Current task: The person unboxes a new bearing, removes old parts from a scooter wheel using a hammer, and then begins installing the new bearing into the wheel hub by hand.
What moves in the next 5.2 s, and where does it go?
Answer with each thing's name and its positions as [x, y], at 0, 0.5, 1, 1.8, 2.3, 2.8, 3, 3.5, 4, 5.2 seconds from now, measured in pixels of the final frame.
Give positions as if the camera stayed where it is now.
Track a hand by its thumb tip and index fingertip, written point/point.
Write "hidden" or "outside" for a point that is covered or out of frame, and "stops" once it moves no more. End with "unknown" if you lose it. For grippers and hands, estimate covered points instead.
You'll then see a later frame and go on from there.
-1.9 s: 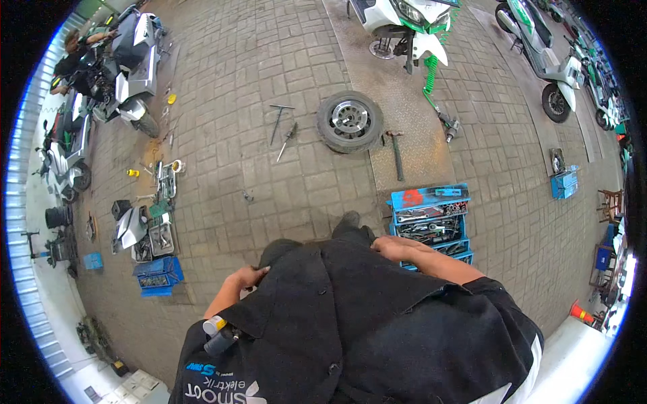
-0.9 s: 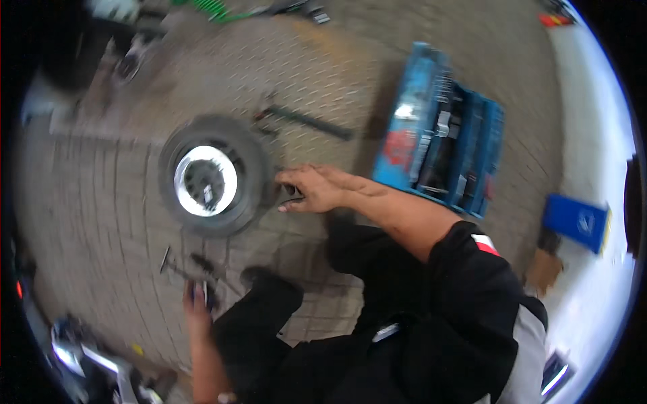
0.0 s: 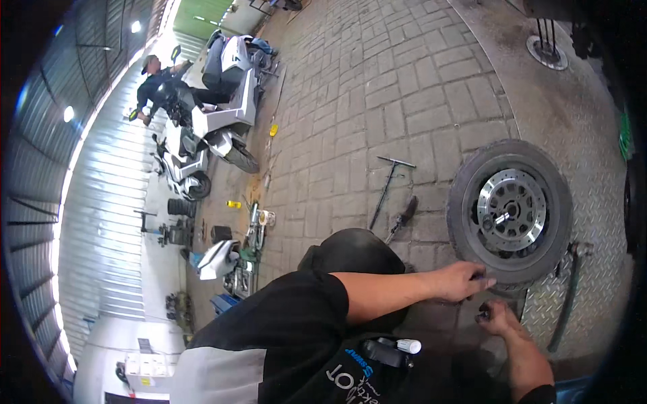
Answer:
small blue bearing box: [488, 277] [500, 292] [510, 305] [524, 290] [519, 280] [512, 287] [512, 290] [510, 294] [515, 299] [446, 305]
small blue bearing box: [478, 275] hidden hidden hidden [481, 295] [481, 295] [481, 295] [481, 295] [481, 295] hidden
left hand: [492, 278]/[484, 272] [513, 269]/[511, 259] [516, 290]/[517, 280] [512, 290]/[516, 279] [513, 280]/[516, 268] [508, 285]/[509, 276] [506, 282]/[508, 272] [504, 294]/[502, 287] [510, 300]/[514, 290] [448, 314]/[442, 302]
right hand: [481, 322]/[486, 311] [507, 320]/[525, 295] [497, 313]/[517, 291] [520, 297]/[533, 285] [523, 289]/[531, 285] [516, 293]/[519, 289] [516, 292]/[521, 288] [512, 298]/[518, 291] [539, 291]/[540, 289] [474, 307]/[474, 304]

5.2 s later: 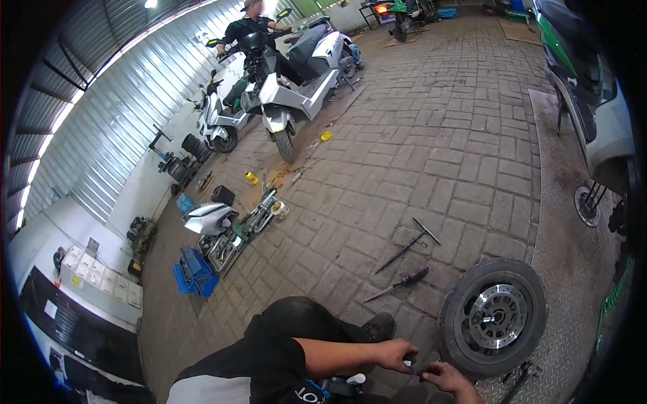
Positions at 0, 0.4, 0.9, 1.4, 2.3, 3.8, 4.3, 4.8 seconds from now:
small blue bearing box: [409, 364] [438, 366] [462, 384] [473, 372] [468, 376] [459, 368] [466, 368] [459, 370]
left hand: [408, 371]/[407, 360] [430, 377]/[442, 360] [450, 391]/[468, 378] [460, 380]/[479, 360] [456, 379]/[475, 362] [459, 360]/[468, 355] [461, 359]/[473, 351] [451, 366]/[456, 361]
right hand: [425, 375]/[425, 373] [431, 375]/[437, 373] [462, 387]/[463, 387] [473, 380]/[475, 371] [471, 378]/[475, 377] [458, 374]/[456, 381] [462, 375]/[463, 379] [451, 378]/[459, 378]

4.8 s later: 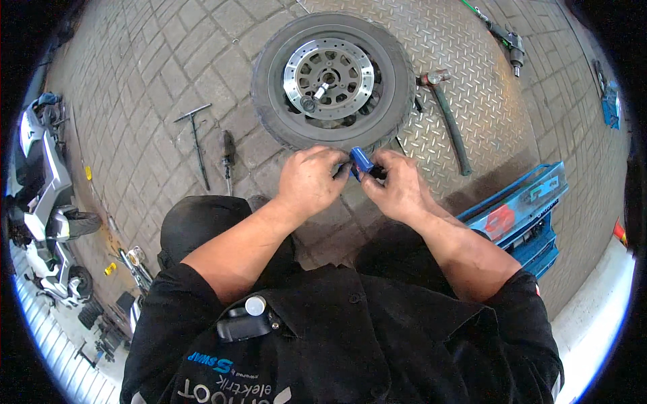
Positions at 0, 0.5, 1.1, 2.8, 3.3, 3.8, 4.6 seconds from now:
left hand: [346, 169]/[344, 159] [345, 173]/[338, 167] [343, 174]/[340, 168] [344, 175]/[339, 168] [344, 172]/[337, 165] [348, 164]/[343, 152] [342, 159]/[349, 143]

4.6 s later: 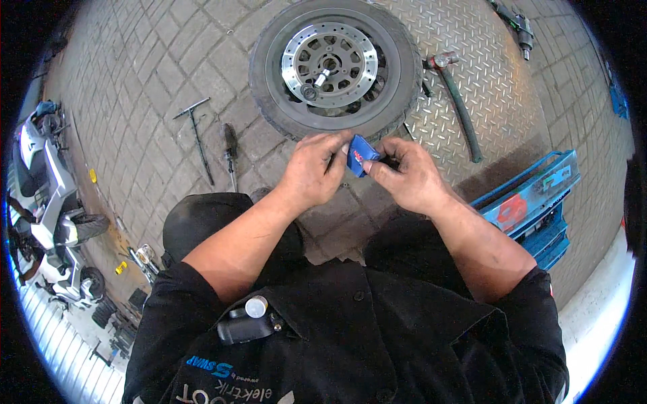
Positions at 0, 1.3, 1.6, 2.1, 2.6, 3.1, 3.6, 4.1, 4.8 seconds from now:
left hand: [345, 150]/[353, 133] [347, 147]/[344, 128] [349, 155]/[344, 145] [345, 161]/[341, 151] [344, 159]/[338, 154] [344, 156]/[339, 153] [344, 157]/[340, 157] [345, 154]/[339, 152] [343, 150]/[340, 143]
right hand: [366, 168]/[374, 165] [373, 161]/[383, 155] [369, 166]/[378, 151] [364, 181]/[372, 161] [362, 173]/[370, 158] [369, 164]/[380, 155] [377, 162]/[385, 151] [386, 159]/[390, 148] [378, 167]/[373, 153]

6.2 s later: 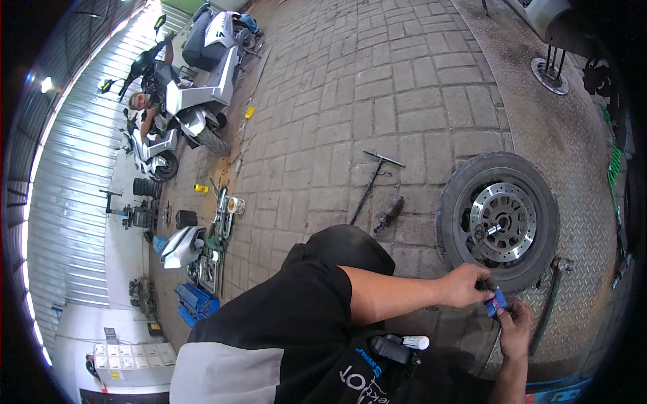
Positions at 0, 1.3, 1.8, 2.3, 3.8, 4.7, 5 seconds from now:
clear plastic bearing wrapper: hidden hidden hidden hidden hidden [491, 291] [493, 262]
left hand: [490, 295]/[490, 285] [490, 298]/[496, 289] [490, 296]/[497, 288] [486, 304]/[494, 293] [484, 293]/[486, 288] [479, 290]/[482, 284] [481, 266]/[484, 261]
right hand: [501, 309]/[502, 306] [511, 309]/[515, 302] [514, 307]/[518, 297] [518, 304]/[517, 297] [500, 311]/[509, 300] stops

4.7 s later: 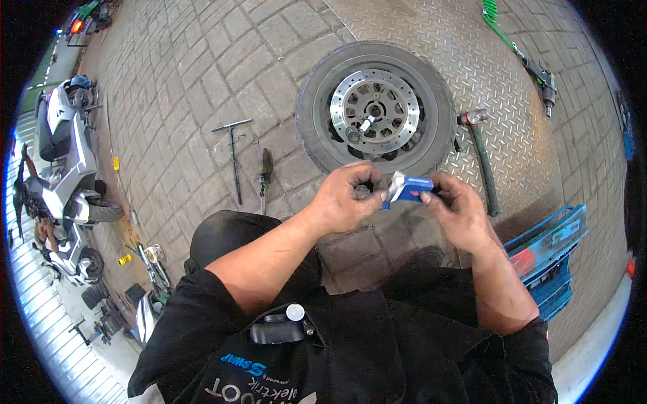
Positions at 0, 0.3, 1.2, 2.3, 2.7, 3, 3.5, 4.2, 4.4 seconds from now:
small blue bearing box: [413, 189] [411, 195] [353, 261] stops
clear plastic bearing wrapper: [394, 189] [376, 160] [402, 207] [400, 219] [398, 213] [400, 208] [393, 201] [386, 210] [304, 239]
small steel bearing: hidden hidden hidden hidden hidden [404, 209] [401, 203] [400, 192] [421, 172]
left hand: [379, 197]/[380, 188] [362, 172]/[365, 164] [395, 219]/[385, 220] [385, 218]/[384, 218] [389, 214]/[387, 221] [385, 207]/[379, 211] [374, 196]/[369, 196] [374, 215]/[374, 216] [289, 235]/[289, 224]
right hand: [424, 198]/[427, 187] [426, 198]/[433, 185] [399, 221]/[398, 207] [392, 236]/[392, 220] [382, 232]/[398, 197] [390, 219]/[393, 204] [396, 205]/[386, 192] [394, 200]/[396, 180] [411, 176]/[418, 157]

